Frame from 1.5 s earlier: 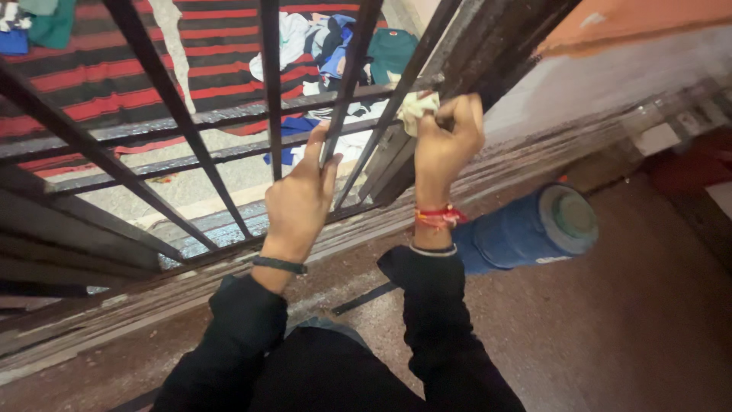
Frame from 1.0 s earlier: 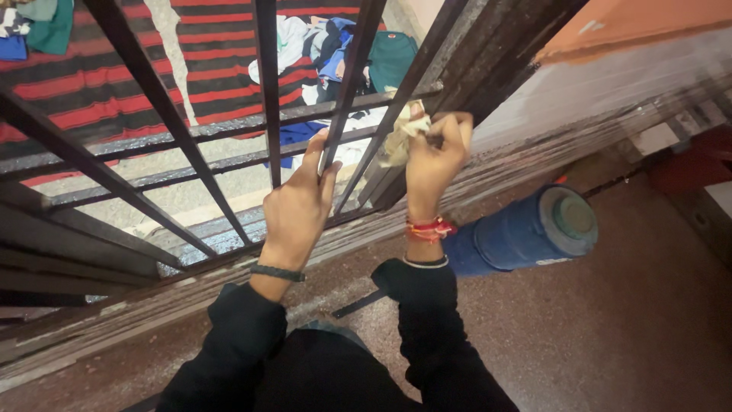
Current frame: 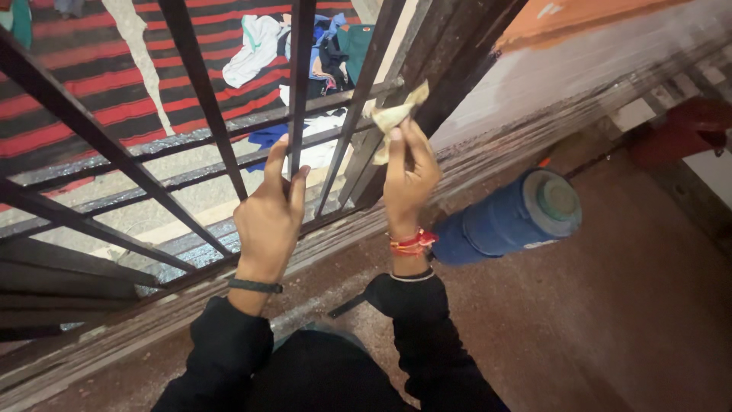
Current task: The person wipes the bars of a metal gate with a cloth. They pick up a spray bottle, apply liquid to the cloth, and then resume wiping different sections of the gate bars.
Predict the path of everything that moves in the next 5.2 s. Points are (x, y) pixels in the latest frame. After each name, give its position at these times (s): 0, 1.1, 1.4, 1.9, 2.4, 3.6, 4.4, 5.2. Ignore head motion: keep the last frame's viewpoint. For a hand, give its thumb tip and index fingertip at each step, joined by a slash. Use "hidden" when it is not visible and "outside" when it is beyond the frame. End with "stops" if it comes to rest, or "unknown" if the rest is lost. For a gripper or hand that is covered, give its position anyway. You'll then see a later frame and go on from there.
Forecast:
crumpled pale yellow cloth: (396, 117) (371, 146) (360, 183) (373, 165) (371, 143) (356, 168) (360, 158) (366, 152)
right hand: (395, 139)/(402, 122) (364, 146)/(396, 146) (348, 182)/(363, 177) (378, 181)/(375, 165) (370, 168)/(364, 145) (359, 190)/(343, 169) (354, 187)/(345, 167) (364, 188)/(342, 167)

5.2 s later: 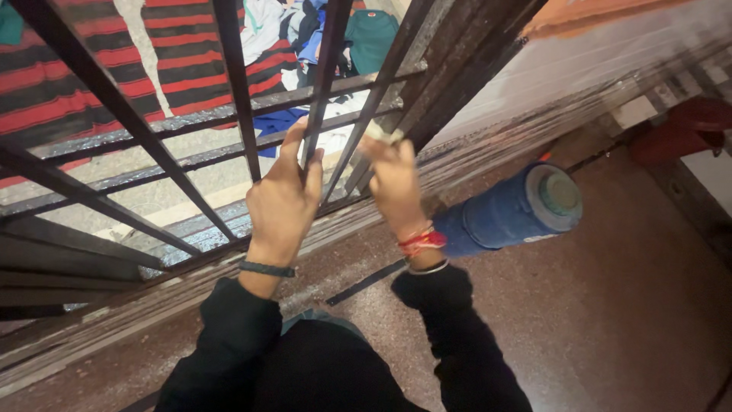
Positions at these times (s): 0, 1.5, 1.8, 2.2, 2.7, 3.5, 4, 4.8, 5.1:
crumpled pale yellow cloth: (383, 134) (398, 124) (367, 160) (368, 150) (378, 132) (413, 91) (405, 90) (413, 65) (386, 111)
left hand: (319, 153)/(299, 118) (314, 156)/(293, 120) (314, 154)/(291, 118) stops
right hand: (380, 171)/(359, 149) (395, 142)/(401, 137) (364, 170)/(370, 167) (366, 166)/(370, 162) (383, 139)/(391, 137) (433, 104)/(438, 88) (420, 99)/(426, 93) (424, 86)/(436, 79) (382, 126)/(394, 123)

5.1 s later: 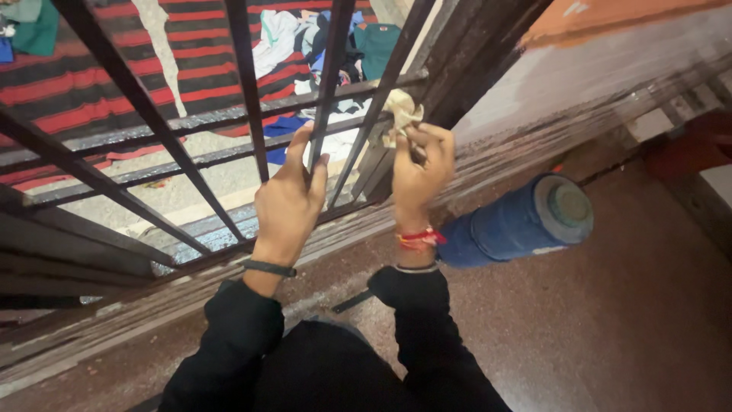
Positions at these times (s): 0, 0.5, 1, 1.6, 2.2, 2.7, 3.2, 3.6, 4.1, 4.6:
crumpled pale yellow cloth: (401, 116) (405, 117) (412, 111) (385, 110) (391, 111) (395, 111) (365, 147) (353, 158) (352, 157) (351, 176)
left hand: (323, 160)/(305, 122) (320, 169)/(304, 125) (320, 166)/(309, 119) (311, 162)/(298, 115) (310, 161)/(296, 116) (309, 160)/(293, 116) (313, 163)/(297, 121) (312, 166)/(294, 122) stops
right hand: (398, 131)/(410, 127) (403, 120)/(414, 114) (415, 102)/(429, 110) (392, 101)/(406, 109) (396, 99)/(412, 108) (403, 91)/(416, 109) (370, 133)/(373, 111) (363, 140)/(364, 124) (364, 137)/(363, 119) (357, 162)/(360, 147)

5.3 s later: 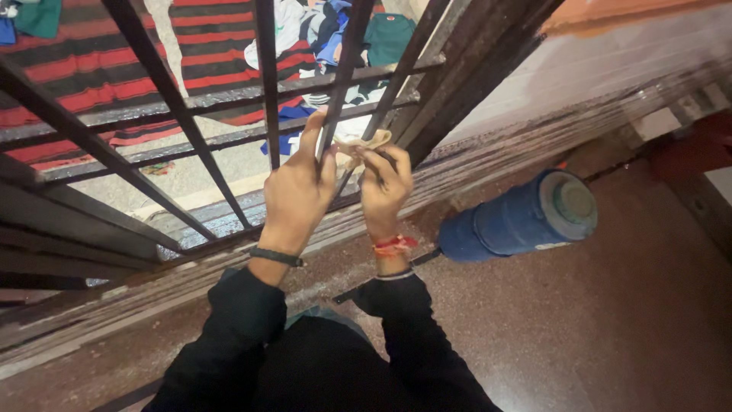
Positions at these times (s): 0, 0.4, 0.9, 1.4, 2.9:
crumpled pale yellow cloth: (359, 150) (354, 170) (345, 184) (352, 177) (367, 183)
right hand: (369, 167)/(365, 153) (353, 179)/(350, 170) (341, 183)/(349, 183) (340, 182)/(351, 190) (364, 175)/(375, 177)

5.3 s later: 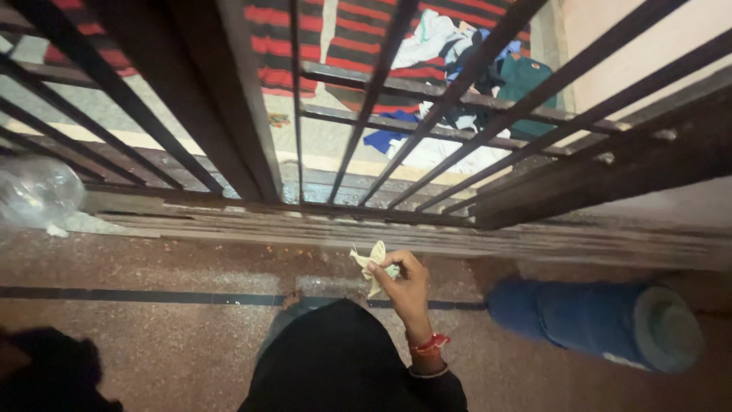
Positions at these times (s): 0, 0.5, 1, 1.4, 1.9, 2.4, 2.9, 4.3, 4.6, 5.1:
crumpled pale yellow cloth: (372, 265) (391, 270) (400, 271) (403, 272) (411, 270) (403, 269) (386, 269) (452, 289) (450, 287) (437, 280)
clear spray bottle with white and blue nozzle: hidden (324, 273) (328, 278) (330, 281) (352, 277) (307, 280) (292, 281) (411, 276) (401, 273) (364, 280)
right hand: (374, 267)/(383, 265) (391, 269)/(400, 271) (400, 269)/(409, 272) (402, 269)/(411, 271) (408, 268)/(419, 271) (401, 268)/(411, 269) (385, 268)/(395, 268) (450, 286)/(460, 291) (448, 286)/(458, 290) (435, 279)/(446, 283)

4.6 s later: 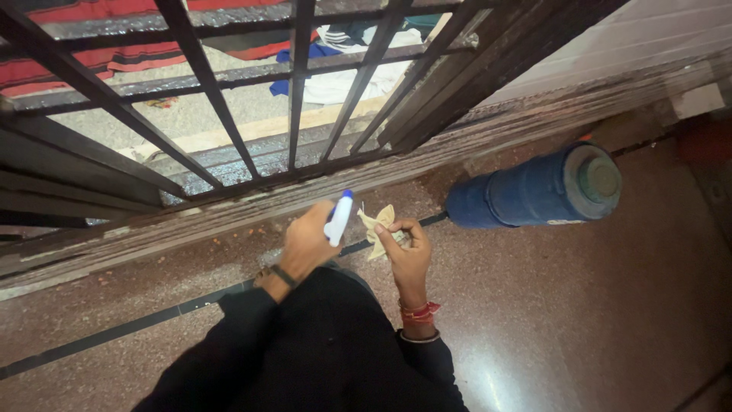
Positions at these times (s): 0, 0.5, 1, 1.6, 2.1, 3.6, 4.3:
crumpled pale yellow cloth: (381, 230) (364, 229) (339, 231) (329, 233) (329, 232) (314, 239) (305, 246)
clear spray bottle with white and blue nozzle: (329, 235) (285, 262) (234, 278) (227, 286) (210, 286) (205, 316) (160, 344)
left hand: (340, 232)/(337, 213) (294, 240)/(283, 228) (244, 252)/(226, 250) (237, 258)/(215, 256) (222, 263)/(192, 259) (216, 299)/(189, 284) (164, 320)/(140, 319)
right hand: (378, 229)/(389, 230) (363, 228)/(374, 228) (339, 228)/(350, 228) (328, 230)/(338, 228) (327, 232)/(337, 229) (312, 238)/(321, 232) (303, 245)/(313, 240)

